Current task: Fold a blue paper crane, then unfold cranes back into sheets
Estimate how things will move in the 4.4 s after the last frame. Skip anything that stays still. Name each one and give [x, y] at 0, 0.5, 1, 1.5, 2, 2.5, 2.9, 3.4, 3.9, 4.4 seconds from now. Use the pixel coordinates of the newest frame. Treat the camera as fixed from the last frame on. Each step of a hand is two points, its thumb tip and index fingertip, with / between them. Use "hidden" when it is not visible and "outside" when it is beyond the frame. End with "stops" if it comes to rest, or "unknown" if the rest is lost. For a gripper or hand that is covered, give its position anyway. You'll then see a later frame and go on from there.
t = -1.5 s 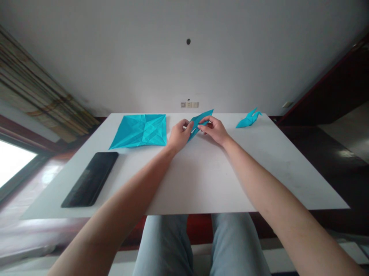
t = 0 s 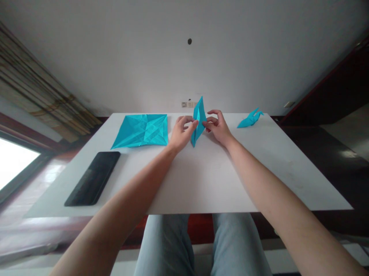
partly folded blue origami paper: [199, 120] [200, 122] [199, 126] [197, 128] [202, 127] [199, 127] [199, 126] [200, 126] [201, 128] [198, 124]
left hand: [196, 121]/[194, 124] [197, 122]/[195, 120] [202, 126]/[197, 122] [195, 124]/[192, 126] [196, 120]/[199, 123] [197, 128]/[196, 120] [193, 122]/[195, 120] [194, 124]/[196, 120] [201, 123]/[195, 126] [197, 118]/[189, 127]
right hand: [201, 122]/[208, 115] [205, 117]/[201, 123] [200, 125]/[202, 125] [200, 122]/[202, 125] [202, 123]/[204, 121] [201, 122]/[205, 126] [204, 123]/[208, 125] [204, 123]/[208, 126] [203, 121]/[206, 124] [204, 120]/[205, 125]

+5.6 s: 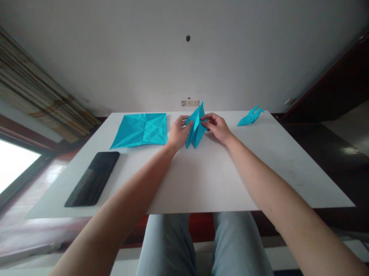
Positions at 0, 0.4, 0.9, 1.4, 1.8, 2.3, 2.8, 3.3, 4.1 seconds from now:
partly folded blue origami paper: [197, 126] [199, 126] [197, 124] [193, 122] [196, 123] [196, 123] [194, 123] [198, 124] [199, 116]
left hand: [193, 121]/[191, 119] [203, 127]/[196, 120] [191, 118]/[191, 121] [192, 117]/[193, 120] [190, 113]/[188, 116] [194, 118]/[190, 120] [190, 117]/[188, 117] [188, 120]/[194, 118] [189, 117]/[195, 120]
right hand: [200, 122]/[201, 120] [200, 122]/[203, 117] [201, 122]/[201, 113] [199, 124]/[201, 114] [199, 122]/[202, 121] [200, 119]/[205, 121] [199, 122]/[201, 121] [199, 124]/[201, 109] [206, 116]/[207, 120]

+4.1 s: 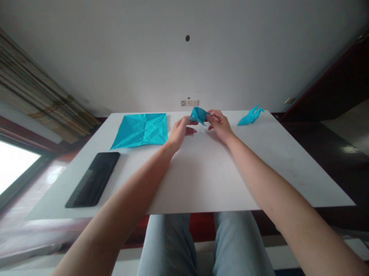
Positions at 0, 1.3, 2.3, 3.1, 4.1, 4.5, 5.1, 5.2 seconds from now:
partly folded blue origami paper: [199, 116] [196, 116] [191, 116] [194, 116] [200, 118] [200, 114] [199, 118] [200, 118]
left hand: [189, 117]/[195, 120] [195, 118]/[192, 123] [194, 117]/[194, 118] [192, 111]/[189, 120] [196, 116]/[189, 128] [194, 115]/[191, 121] [197, 117]/[193, 114] [197, 117]/[193, 115]
right hand: [206, 115]/[207, 120] [199, 124]/[202, 115] [195, 126]/[198, 119] [197, 122]/[201, 117] [202, 115]/[209, 118] stops

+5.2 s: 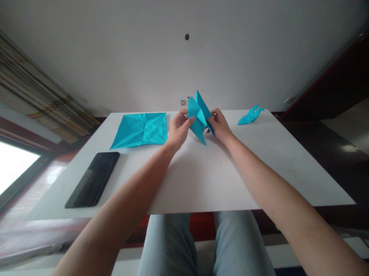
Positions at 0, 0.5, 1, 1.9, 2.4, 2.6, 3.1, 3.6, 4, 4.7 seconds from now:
partly folded blue origami paper: [199, 117] [203, 118] [203, 120] [206, 128] [206, 124] [206, 124] [206, 125] [209, 115] [207, 116] [200, 112]
left hand: [197, 116]/[193, 115] [189, 114]/[187, 117] unknown
right hand: [202, 113]/[209, 116] [207, 112]/[205, 113] [208, 112]/[205, 112] [198, 122]/[201, 120] [205, 116]/[205, 115] [204, 117]/[205, 115] [202, 118]/[204, 112] [204, 113]/[209, 114] [202, 117]/[206, 117] [201, 120]/[208, 106]

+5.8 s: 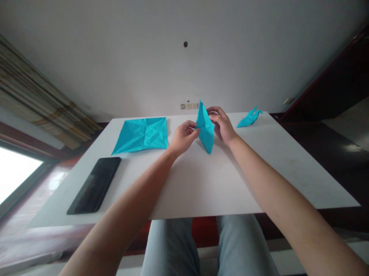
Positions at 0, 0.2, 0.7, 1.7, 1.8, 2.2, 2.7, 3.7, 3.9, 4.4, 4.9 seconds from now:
partly folded blue origami paper: [205, 126] [207, 130] [206, 134] [200, 128] [201, 128] [195, 123] [195, 119] [195, 116] [195, 117] [195, 122] [197, 119]
left hand: [201, 129]/[197, 129] [203, 131]/[199, 131] [201, 132]/[197, 134] [198, 124]/[197, 125] [199, 125]/[198, 125] [190, 117]/[190, 122] [196, 120]/[190, 118] [191, 118]/[187, 113] [198, 123]/[190, 117] [200, 123]/[186, 115] [197, 121]/[188, 120]
right hand: [208, 112]/[208, 112] [208, 112]/[209, 110] [210, 113]/[212, 110] [196, 127]/[198, 120] [196, 127]/[197, 120] [199, 130]/[193, 120] [197, 131]/[196, 117] [199, 122]/[202, 121] [198, 125]/[199, 122] [199, 121]/[202, 125] [203, 116]/[205, 121]

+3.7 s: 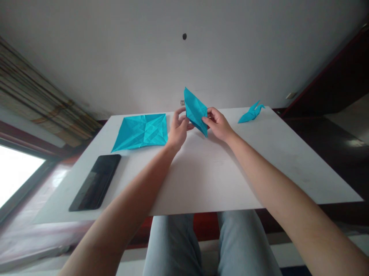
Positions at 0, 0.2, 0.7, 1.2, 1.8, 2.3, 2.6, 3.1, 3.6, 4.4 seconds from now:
left hand: [191, 114]/[186, 109] [198, 119]/[190, 113] [200, 119]/[186, 111] [197, 117]/[187, 115] [200, 121]/[189, 119] [195, 114]/[192, 112] [196, 115]/[189, 112] [194, 117]/[186, 109] [197, 121]/[193, 110] [197, 120]/[191, 114]
right hand: [199, 118]/[202, 117] [198, 121]/[199, 118] [200, 117]/[202, 121] [203, 111]/[205, 116] [201, 116]/[199, 116] [200, 117]/[200, 119] [200, 116]/[201, 114] [199, 118]/[201, 112] [200, 122]/[201, 109] [201, 119]/[203, 109]

